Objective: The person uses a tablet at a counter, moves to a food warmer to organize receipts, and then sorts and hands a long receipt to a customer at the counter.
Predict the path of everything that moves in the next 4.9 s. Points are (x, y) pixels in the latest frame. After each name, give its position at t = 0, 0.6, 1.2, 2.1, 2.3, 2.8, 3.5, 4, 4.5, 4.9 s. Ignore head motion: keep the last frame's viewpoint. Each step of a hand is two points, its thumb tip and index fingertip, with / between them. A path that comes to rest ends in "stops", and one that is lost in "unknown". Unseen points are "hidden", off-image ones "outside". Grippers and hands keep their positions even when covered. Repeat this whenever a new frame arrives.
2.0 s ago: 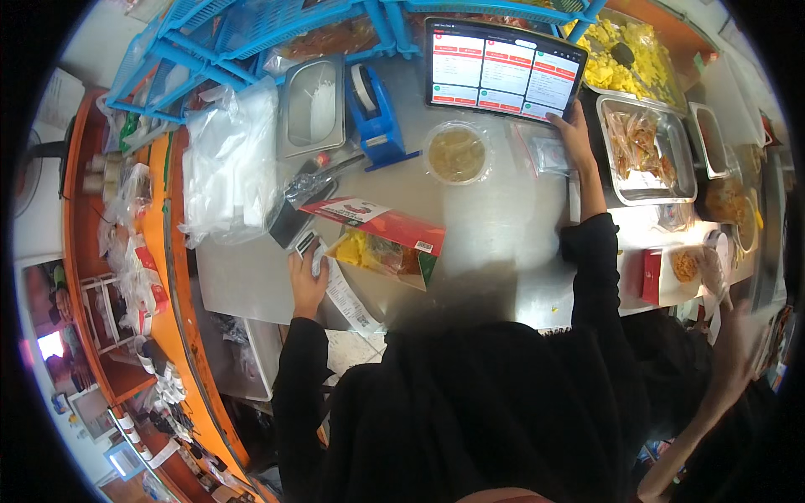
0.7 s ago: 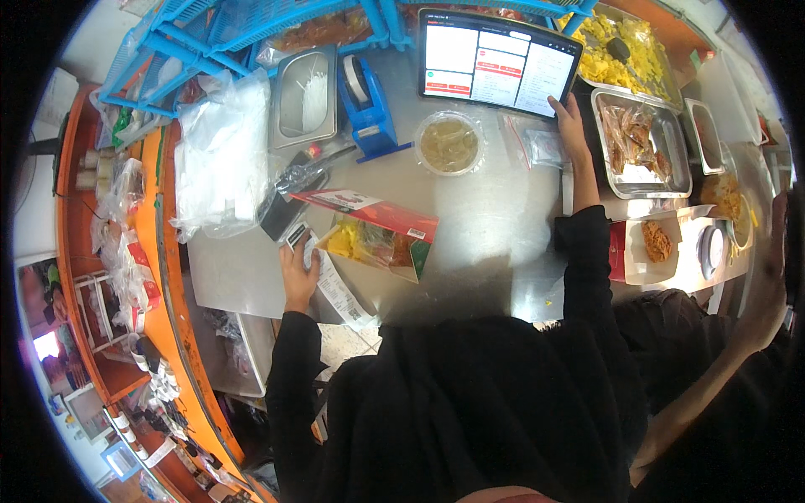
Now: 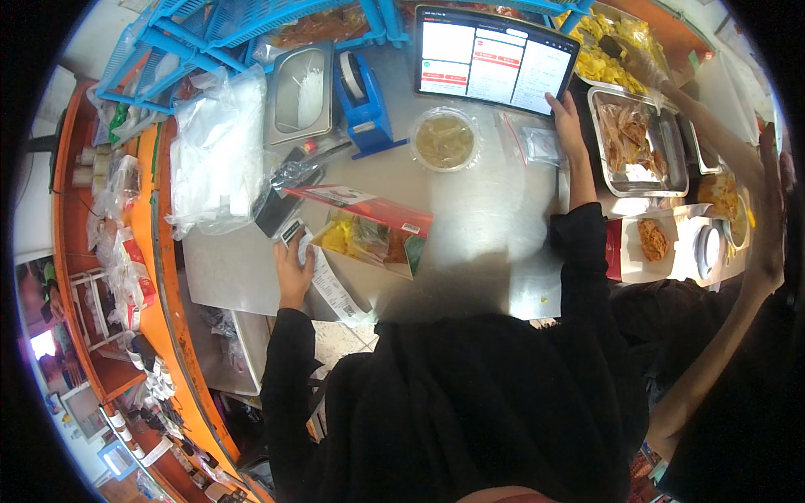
right hand: (546, 96)/(549, 85) (550, 94)/(554, 87) (540, 72)/(578, 61) (507, 33)/(525, 18) (503, 30)/(522, 15) (541, 89)/(540, 78) (529, 103)/(530, 91) (526, 98)/(530, 85) (524, 90)/(531, 78) (521, 112)/(529, 108)

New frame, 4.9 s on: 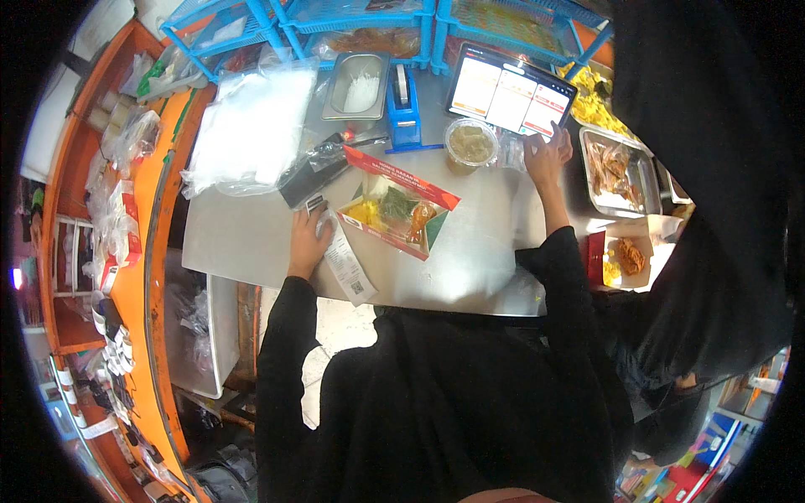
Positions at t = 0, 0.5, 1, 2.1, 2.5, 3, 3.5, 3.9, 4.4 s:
left hand: (328, 225)/(325, 205) (341, 232)/(324, 207) (368, 239)/(342, 196) (442, 402)/(445, 379) (556, 426)/(553, 414) (748, 382)/(749, 377) unknown
right hand: (526, 140)/(532, 139) (373, 240)/(377, 228) (363, 238)/(372, 224) (480, 471)/(470, 464) (644, 442)/(641, 432) unknown

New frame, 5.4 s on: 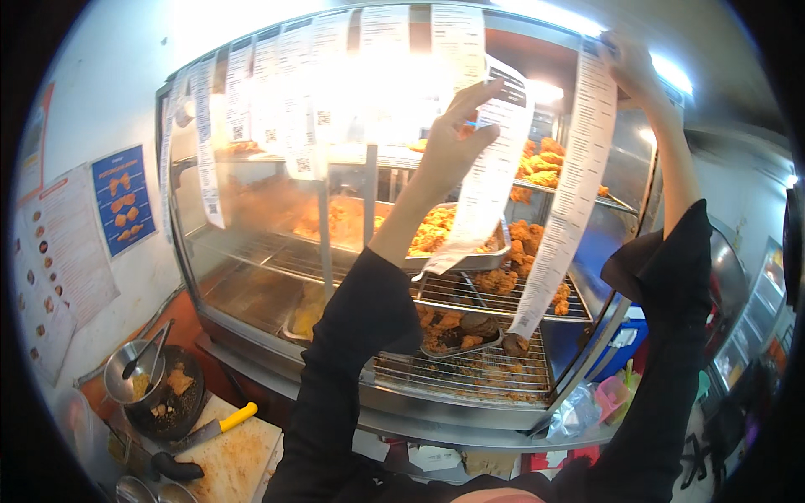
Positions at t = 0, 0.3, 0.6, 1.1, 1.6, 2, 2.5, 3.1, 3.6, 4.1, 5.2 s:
medium-long order receipt: (491, 174) (488, 196) (493, 166) (519, 122) (521, 114) (526, 116) (557, 138) (557, 129) stops
short receipt with QR code: (458, 53) (458, 53) (458, 53) (458, 53) (465, 71) (461, 107) (435, 128) (408, 74) (394, 74) (381, 114) (388, 295)
small receipt with QR code: (384, 69) (384, 69) (384, 69) (384, 69) (384, 69) (384, 69) (384, 69) (454, 72) (465, 61) (455, 70) (455, 70)
left hand: (494, 131)/(501, 86) (495, 131)/(495, 80) (494, 99)/(475, 43) (467, 34)/(420, 1) (468, 57)/(463, 15) (464, 116)/(466, 55) (446, 114)/(439, 46) (397, 38)/(389, 10) (386, 69)/(387, 34) (378, 79)/(381, 36) (374, 202)/(356, 140)
right hand: (601, 45)/(601, 39) (602, 38)/(602, 32) (578, 34)/(578, 14) (534, 15)/(526, 1) (526, 29)/(525, 16) (540, 22)/(537, 12) (486, 24)/outside (465, 21)/(467, 11) (481, 8)/(482, 4) outside (477, 344)/(505, 256)

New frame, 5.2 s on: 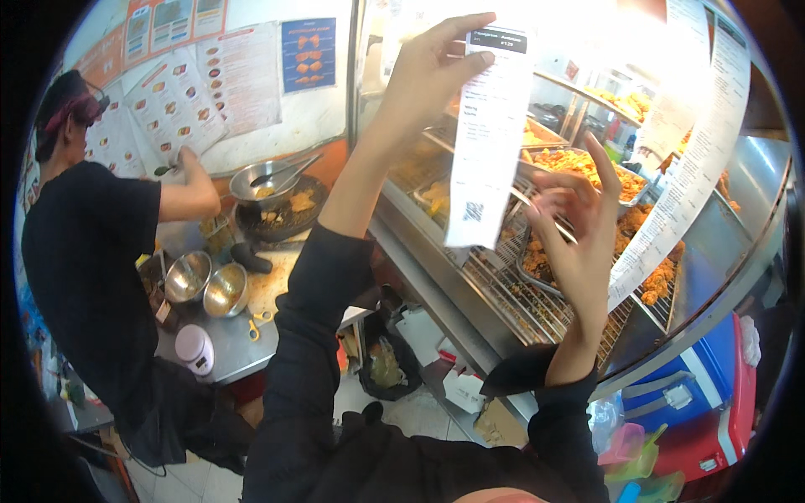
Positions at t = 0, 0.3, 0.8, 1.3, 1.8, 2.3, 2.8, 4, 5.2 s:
short receipt with QR code: (488, 138) (521, 28) (569, 23) (571, 20) (553, 24) (539, 12) (539, 12) hidden hidden
left hand: (491, 60)/(489, 23) outside outside outside outside outside (388, 406)/(388, 398) outside unknown
right hand: (537, 210)/(587, 144) (656, 289)/(713, 258) (706, 323)/(744, 309) (714, 308)/(736, 309) (707, 313)/(726, 316) (702, 308)/(718, 305) (695, 298)/(707, 294) (205, 493)/(216, 490) unknown

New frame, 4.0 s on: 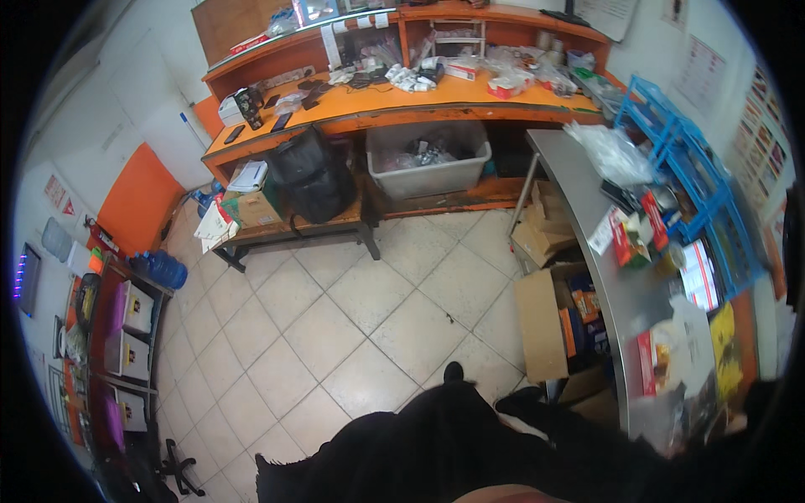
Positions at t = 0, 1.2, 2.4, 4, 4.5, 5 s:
long curled receipt: hidden (409, 91) (403, 97) (398, 51) (419, 17) (413, 11)
curled receipt with black header: hidden (387, 97) (368, 85) (384, 89) (377, 108) (397, 104)
left hand: (392, 407)/(389, 406) (387, 100)/(383, 101) (367, 79)/(370, 79) (394, 83)/(393, 84) (380, 100)/(378, 102) (399, 97)/(397, 100)
right hand: (492, 409)/(492, 417) (412, 94)/(414, 95) (392, 97)/(394, 96) (397, 48)/(399, 45) (418, 18)/(417, 10) (410, 19)/(418, 0)

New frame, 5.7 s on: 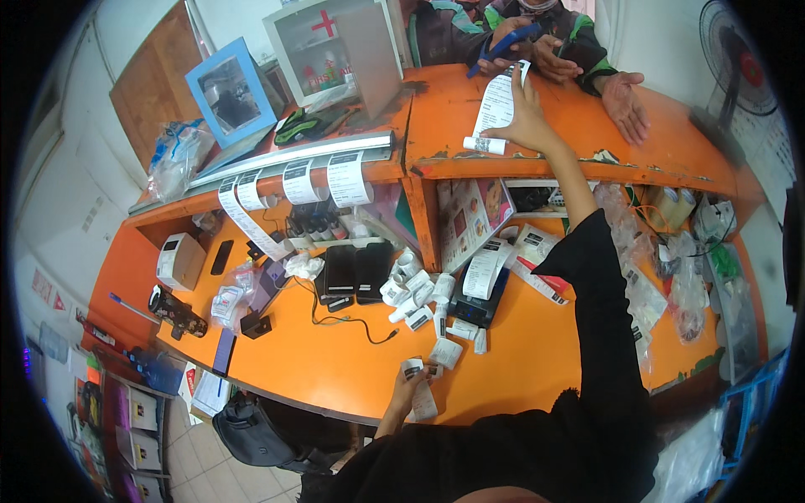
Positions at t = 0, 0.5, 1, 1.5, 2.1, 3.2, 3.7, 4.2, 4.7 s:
long curled receipt: (496, 108) (502, 104) (511, 103) (513, 102) (517, 105) (544, 102) (463, 24) stops
curled receipt with black header: (420, 389) (411, 387) (411, 396) (412, 398) (405, 396) (415, 390) (420, 382) (425, 343) (457, 346)
small curled receipt: (434, 371) (434, 371) (434, 371) (434, 371) (434, 371) (434, 371) (434, 371) (452, 344) (476, 339)
left hand: (426, 370)/(420, 360) (417, 368)/(412, 360) (415, 379)/(410, 371) (415, 378)/(410, 372) (407, 375)/(402, 369) (417, 368)/(411, 363) (431, 365)/(417, 352) (444, 345)/(431, 328) (475, 346)/(464, 335)
right hand: (483, 137)/(518, 67) (486, 122)/(524, 64) (490, 111)/(516, 64) (514, 94)/(522, 64) (529, 87)/(530, 70) (559, 87)/(572, 86) (529, 137)/(536, 130) (464, 343)/(463, 328) (491, 325)/(486, 321)

